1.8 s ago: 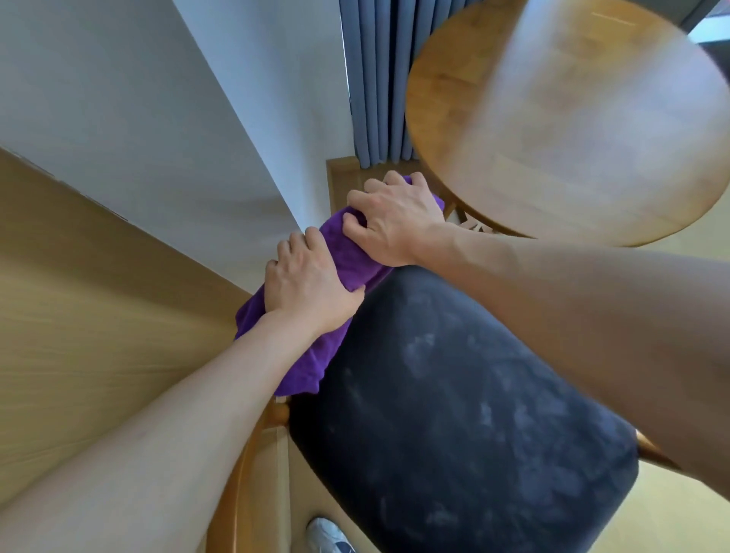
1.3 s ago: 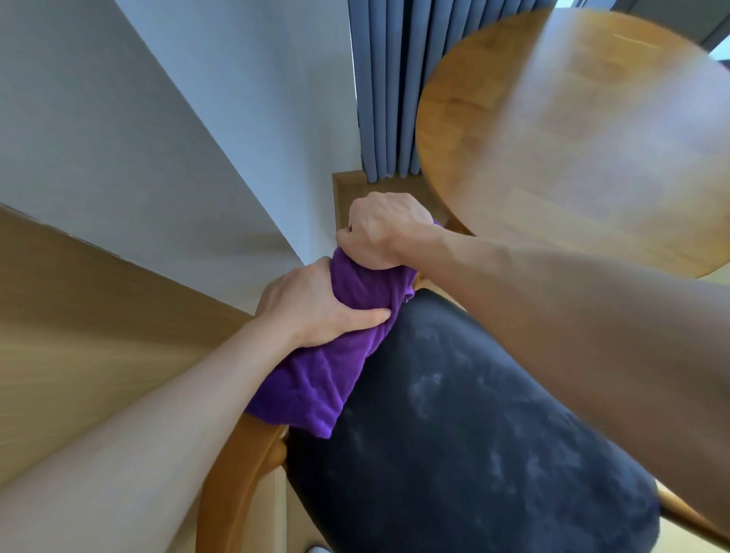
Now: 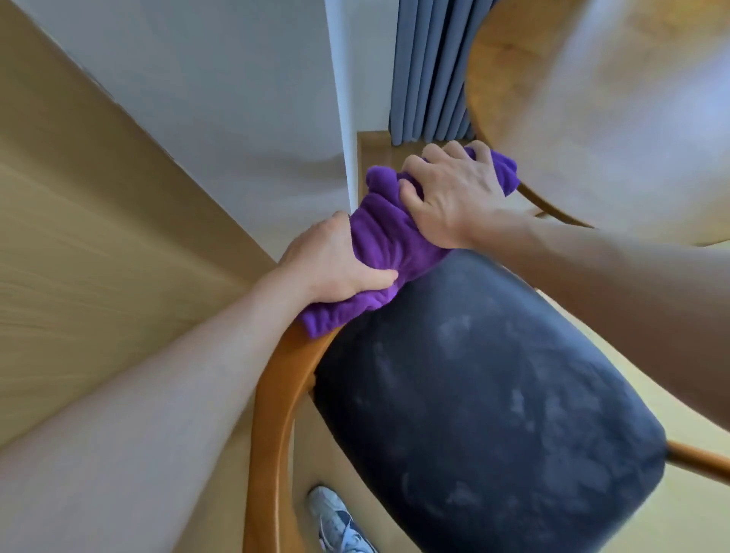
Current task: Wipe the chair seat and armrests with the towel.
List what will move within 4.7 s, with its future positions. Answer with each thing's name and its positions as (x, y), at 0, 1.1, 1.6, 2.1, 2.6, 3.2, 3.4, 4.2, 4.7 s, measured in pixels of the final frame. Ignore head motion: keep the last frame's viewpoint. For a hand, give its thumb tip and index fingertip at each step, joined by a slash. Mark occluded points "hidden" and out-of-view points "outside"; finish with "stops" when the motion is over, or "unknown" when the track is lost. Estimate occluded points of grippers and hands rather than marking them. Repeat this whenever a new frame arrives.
purple towel: (390, 237) outside outside outside outside outside outside outside outside
left hand: (403, 275)/(363, 240) outside outside outside outside outside outside outside outside
right hand: (401, 175)/(413, 185) (245, 501)/(216, 483) outside outside outside outside outside outside outside

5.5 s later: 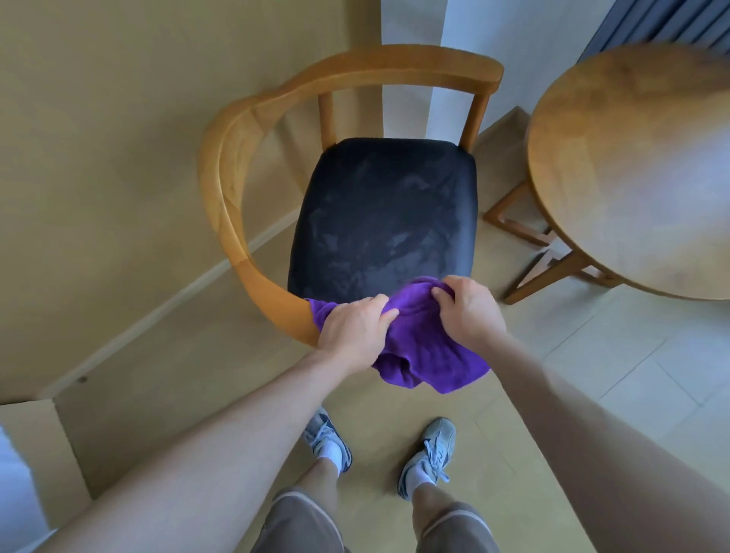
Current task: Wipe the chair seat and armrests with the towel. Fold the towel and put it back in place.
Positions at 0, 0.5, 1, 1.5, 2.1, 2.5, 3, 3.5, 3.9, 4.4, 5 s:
purple towel: (417, 335) (360, 260) (410, 43) hidden (370, 298) hidden hidden hidden hidden hidden hidden
left hand: (392, 306)/(381, 313) (263, 178)/(290, 213) unknown
right hand: (437, 287)/(445, 304) (381, 185)/(373, 213) unknown

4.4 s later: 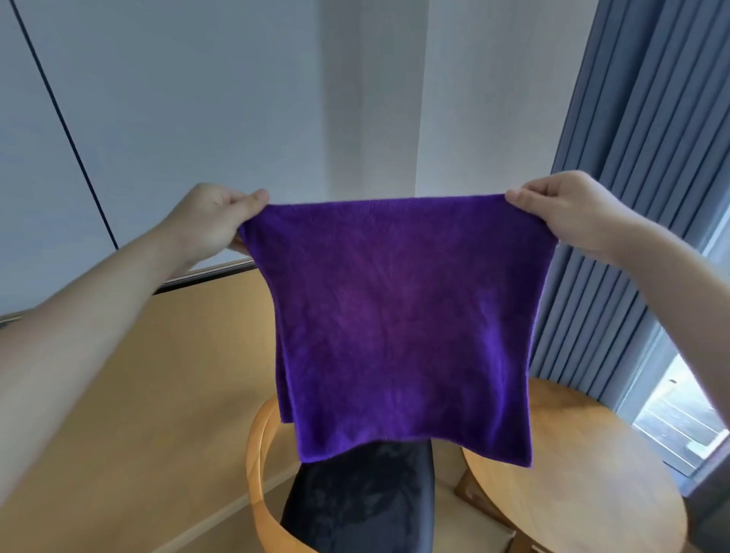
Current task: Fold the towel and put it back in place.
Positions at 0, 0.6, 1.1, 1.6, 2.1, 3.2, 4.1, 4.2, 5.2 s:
purple towel: (401, 325) (372, 352) (414, 379) (631, 484) outside hidden hidden hidden hidden
left hand: (263, 194)/(272, 227) (392, 232)/(393, 253) (436, 281)/(450, 287) (598, 355)/(620, 368) outside unknown
right hand: (505, 194)/(504, 217) (416, 264)/(394, 246) (474, 375)/(478, 364) outside outside unknown

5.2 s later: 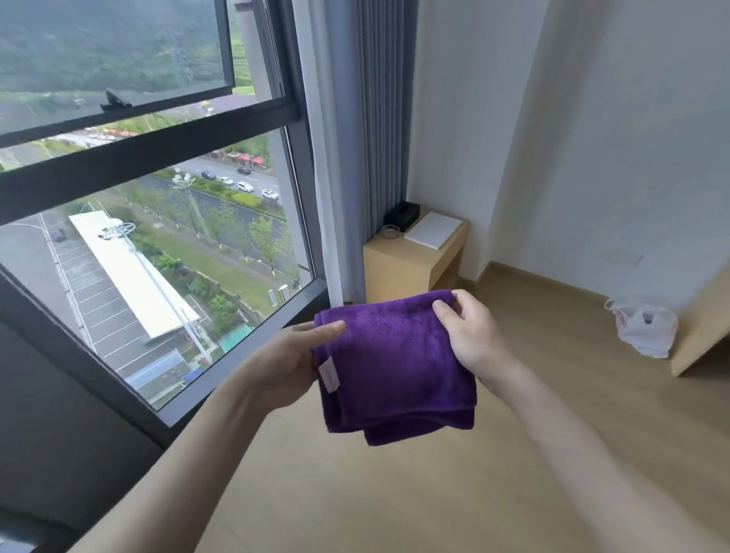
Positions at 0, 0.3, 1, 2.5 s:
purple towel: (396, 365) (426, 322) (484, 231) (456, 177)
left hand: (348, 329)/(360, 329) (403, 327)/(406, 326) (472, 213)/(474, 208) (445, 177)/(439, 177)
right hand: (438, 299)/(431, 310) (445, 263)/(442, 270) (509, 226)/(510, 223) (464, 167)/(461, 167)

